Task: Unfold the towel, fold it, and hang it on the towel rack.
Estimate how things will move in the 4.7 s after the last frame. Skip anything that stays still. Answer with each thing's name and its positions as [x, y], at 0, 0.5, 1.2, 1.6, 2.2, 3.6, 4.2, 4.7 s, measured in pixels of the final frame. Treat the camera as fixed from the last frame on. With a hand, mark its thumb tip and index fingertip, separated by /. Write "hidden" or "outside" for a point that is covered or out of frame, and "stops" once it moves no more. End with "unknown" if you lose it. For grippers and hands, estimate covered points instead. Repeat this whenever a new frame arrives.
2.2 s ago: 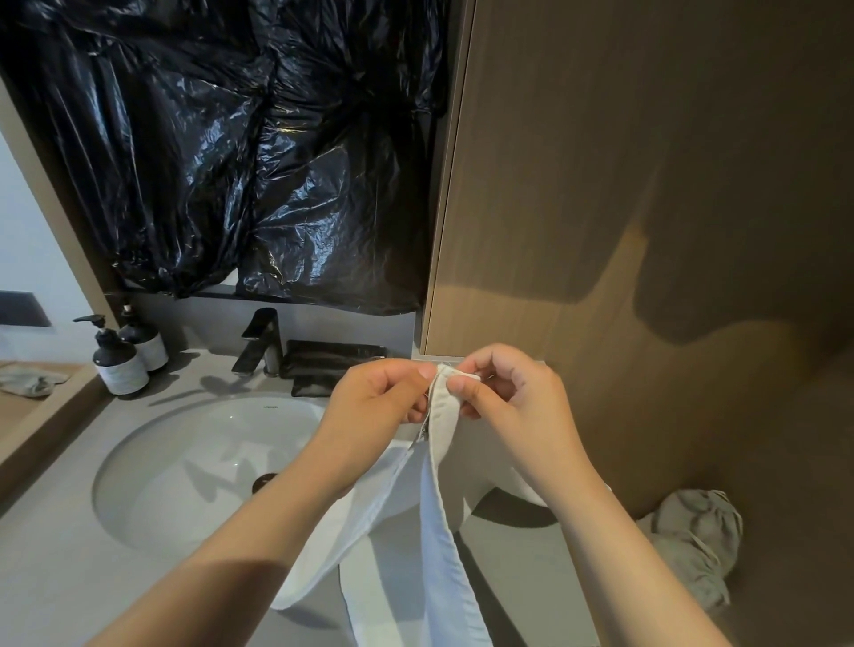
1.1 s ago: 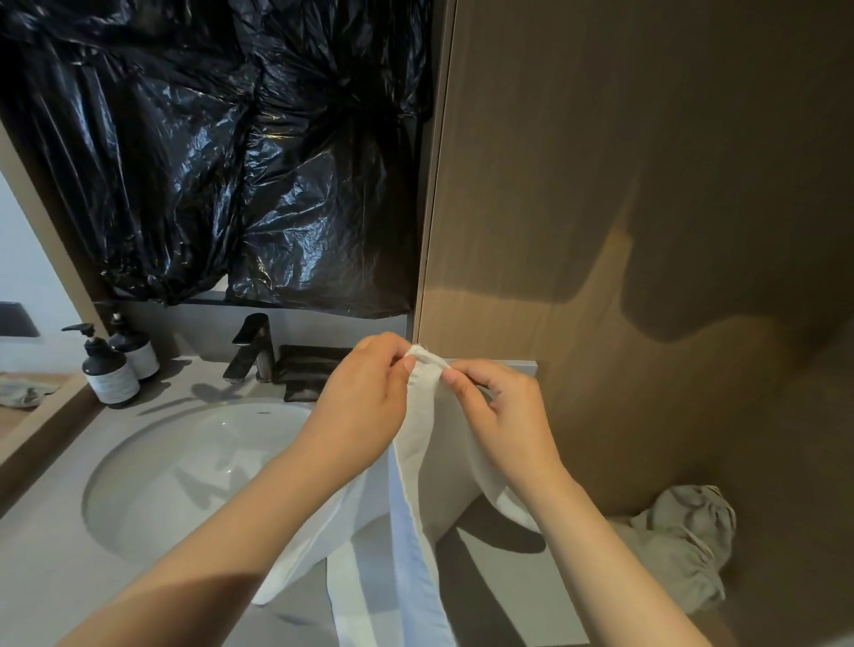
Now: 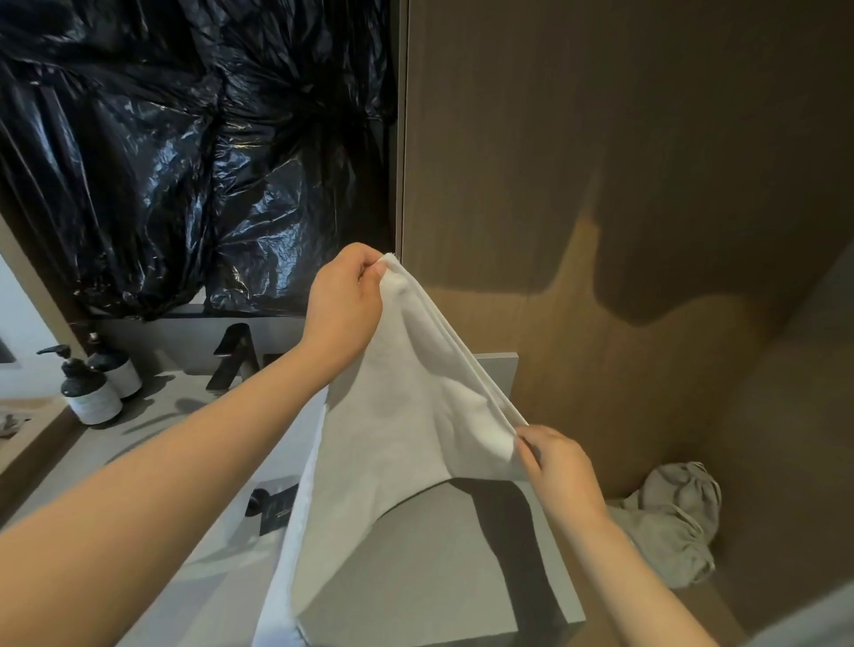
white towel: [390, 420] [398, 420] [477, 318] [473, 322] [445, 410] [447, 478] [443, 482] [451, 466]
left hand: [376, 258]/[385, 266] [361, 246]/[367, 249] [302, 139]/[313, 143] [309, 120]/[315, 123] [410, 260]/[421, 267] [459, 389]/[463, 382] [461, 395]/[457, 391] [416, 411]/[411, 429]
right hand: [512, 443]/[504, 433] [571, 451]/[563, 448] [694, 141]/[684, 144] [700, 147]/[696, 151] [584, 273]/[581, 265] [486, 373]/[477, 373] [487, 369]/[477, 374] [519, 311]/[507, 314]

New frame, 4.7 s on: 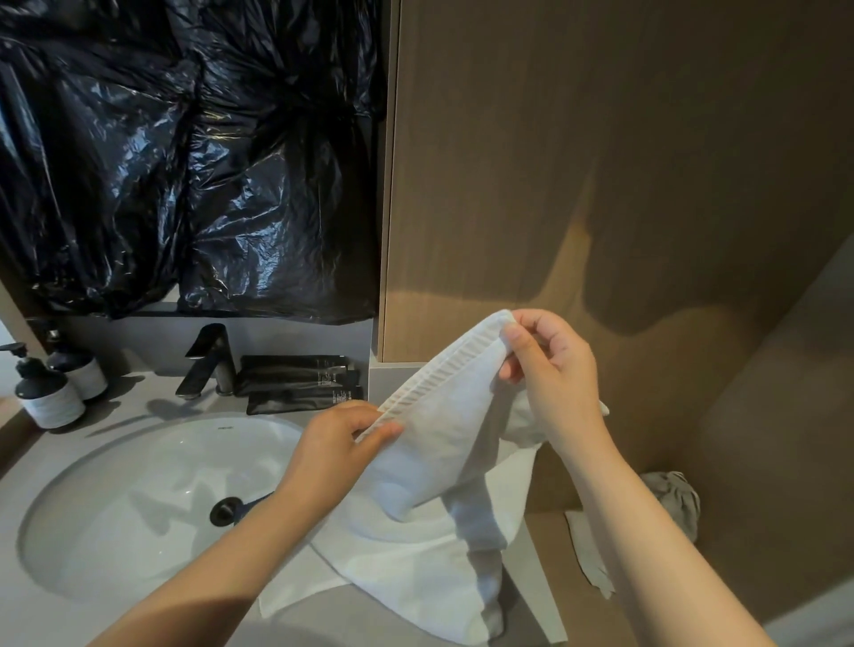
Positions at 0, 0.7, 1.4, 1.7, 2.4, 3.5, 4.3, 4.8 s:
white towel: [434, 487] [408, 402] [406, 445] [414, 463] [402, 469] [455, 449] [447, 409] [447, 409]
left hand: [399, 425]/[393, 446] [375, 280]/[378, 277] [451, 314]/[449, 313] [449, 339]/[451, 339] [442, 344]/[438, 351] [348, 355]/[327, 382] [378, 252]/[355, 247] [379, 254]/[369, 260]
right hand: [509, 324]/[497, 326] [632, 248]/[601, 266] [518, 307]/[511, 281] [468, 333]/[464, 349] [472, 317]/[461, 332] [563, 267]/[552, 278] [609, 283]/[601, 292] [603, 298]/[595, 306]

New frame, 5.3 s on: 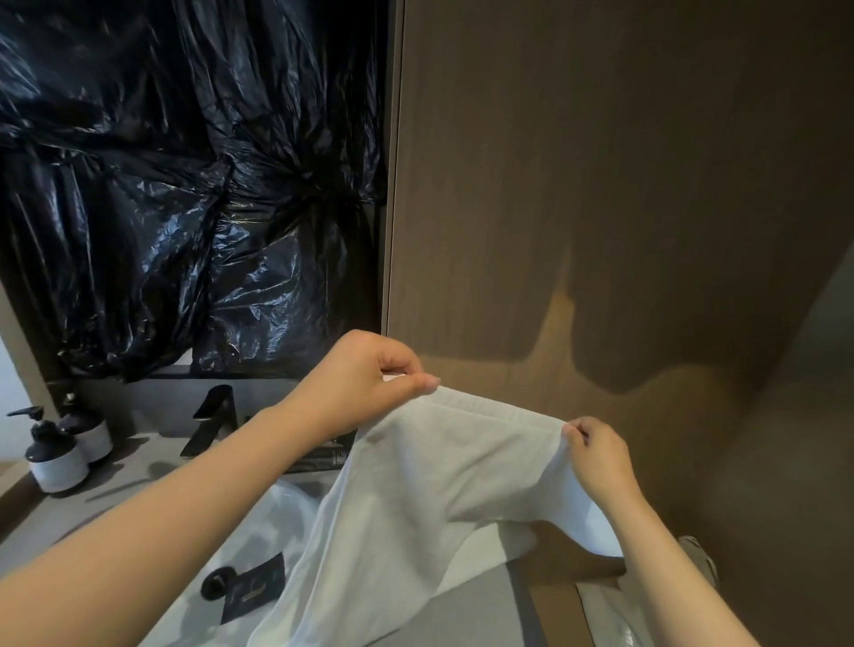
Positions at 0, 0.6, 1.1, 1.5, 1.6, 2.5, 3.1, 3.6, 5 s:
white towel: [420, 494] [412, 524] [403, 535] [414, 552] [416, 554] [491, 466] [503, 421] [476, 416] [440, 499]
left hand: [436, 379]/[423, 391] [469, 406]/[457, 415] [419, 442]/[408, 440] [442, 438]/[433, 438] [442, 442]/[435, 437] [349, 469]/[355, 471] [330, 336]/[335, 336] [329, 243]/[321, 247] [354, 351]/[346, 360]
right hand: [572, 427]/[563, 435] [476, 420]/[465, 434] [483, 420]/[472, 434] [452, 403]/[444, 415] [455, 402]/[447, 420] [553, 290]/[540, 308] [654, 230]/[630, 253] [684, 242]/[661, 266] [596, 377]/[592, 389]

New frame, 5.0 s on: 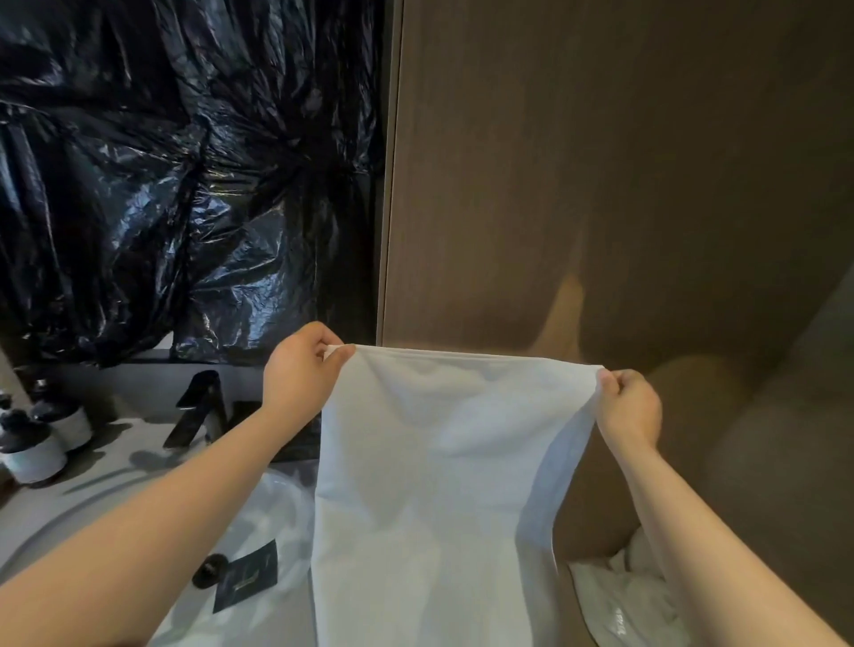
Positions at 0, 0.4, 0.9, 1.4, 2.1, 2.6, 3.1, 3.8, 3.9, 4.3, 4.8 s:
white towel: [440, 500] [446, 501] [435, 552] [415, 606] [402, 639] outside outside outside outside [368, 604] [383, 417]
left hand: [348, 341]/[339, 352] [358, 350]/[350, 362] [404, 395]/[398, 411] [408, 450]/[409, 450] [384, 500]/[394, 485] [384, 498]/[394, 484] [378, 509]/[392, 492] [371, 514]/[371, 481] [351, 496]/[354, 465] [301, 419]/[305, 389] [290, 214]/[292, 176]
right hand: [608, 371]/[603, 383] [588, 367]/[581, 382] [511, 412]/[502, 431] [457, 462]/[449, 476] [429, 509]/[414, 497] [419, 499]/[425, 508] [406, 507]/[413, 515] [443, 503]/[445, 486] [457, 487]/[454, 464] [465, 413]/[486, 416] [503, 227]/[522, 239]

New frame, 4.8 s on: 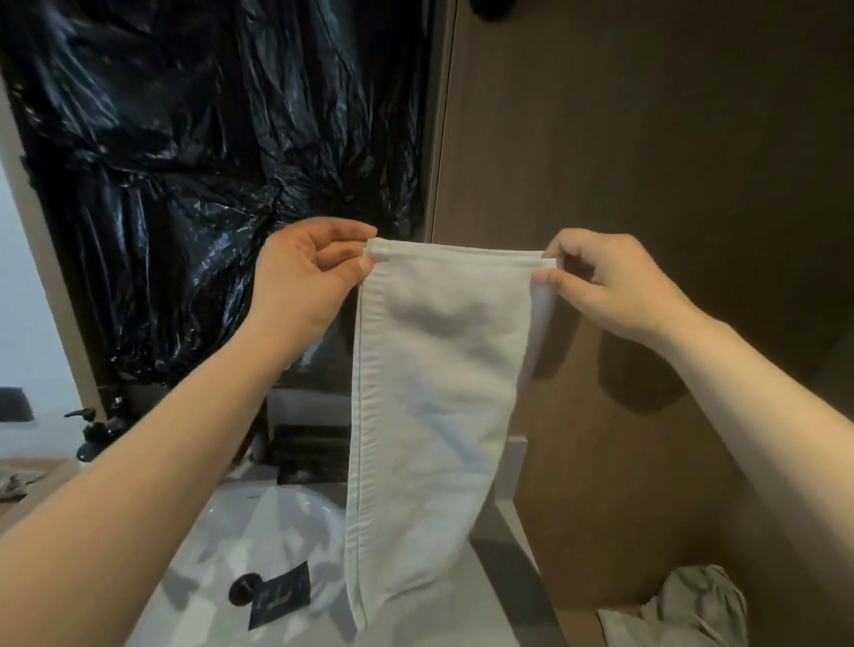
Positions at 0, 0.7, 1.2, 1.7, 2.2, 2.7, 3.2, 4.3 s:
white towel: [434, 420] [442, 419] [393, 425] [429, 422] [425, 450] [381, 600] outside outside
left hand: [368, 260]/[372, 233] [390, 228]/[394, 197] [424, 222]/[428, 189] [396, 243]/[392, 217] [378, 400]/[376, 423] [412, 476]/[387, 497] [476, 583]/[455, 586] [475, 596]/[465, 596]
right hand: [530, 270]/[545, 279] [560, 256]/[545, 249] [481, 249]/[486, 282] [456, 236]/[475, 274] [500, 247]/[523, 299] [560, 455]/[558, 497] [607, 600]/[612, 639] [597, 619]/[610, 639]

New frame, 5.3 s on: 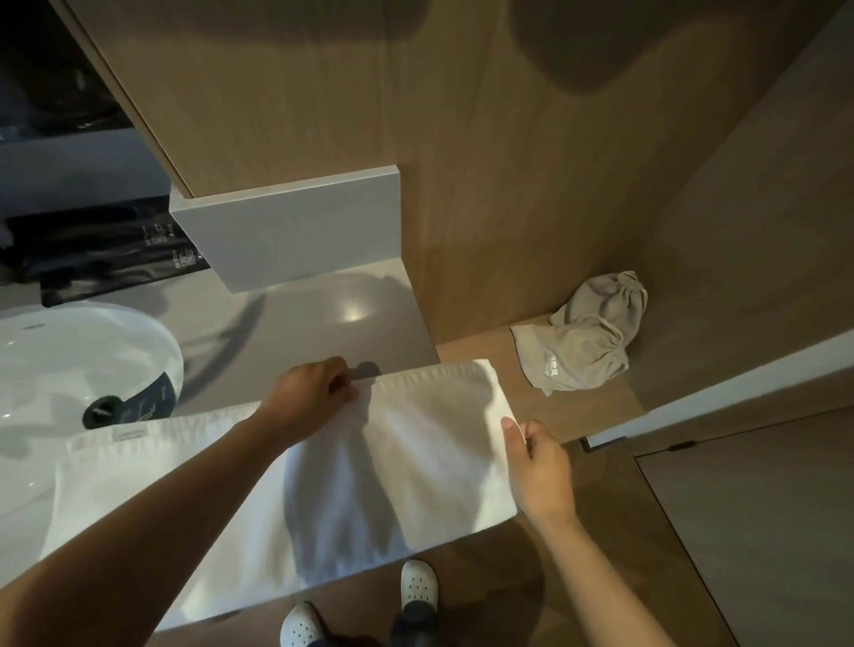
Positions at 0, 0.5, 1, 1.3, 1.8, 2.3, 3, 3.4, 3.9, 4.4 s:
white towel: [307, 487] [303, 494] [306, 487] [286, 502] [300, 498] [279, 507] [287, 481] [296, 483] [297, 487] [302, 489]
left hand: [352, 385]/[335, 389] [351, 384]/[339, 395] [346, 380]/[333, 386] [314, 411]/[277, 410] [104, 512]/[80, 480] [71, 522]/[60, 520] [58, 548]/[62, 594] [54, 571]/[49, 625] [68, 567]/[59, 627] [97, 556]/[86, 518]
right hand: [508, 419]/[517, 454] [523, 431]/[523, 464] [518, 424]/[517, 450] [466, 421]/[469, 401] [242, 447]/[244, 417] [188, 428]/[196, 431] [190, 423]/[202, 407] [192, 423]/[204, 418] [170, 444]/[183, 425] [172, 506]/[185, 448]

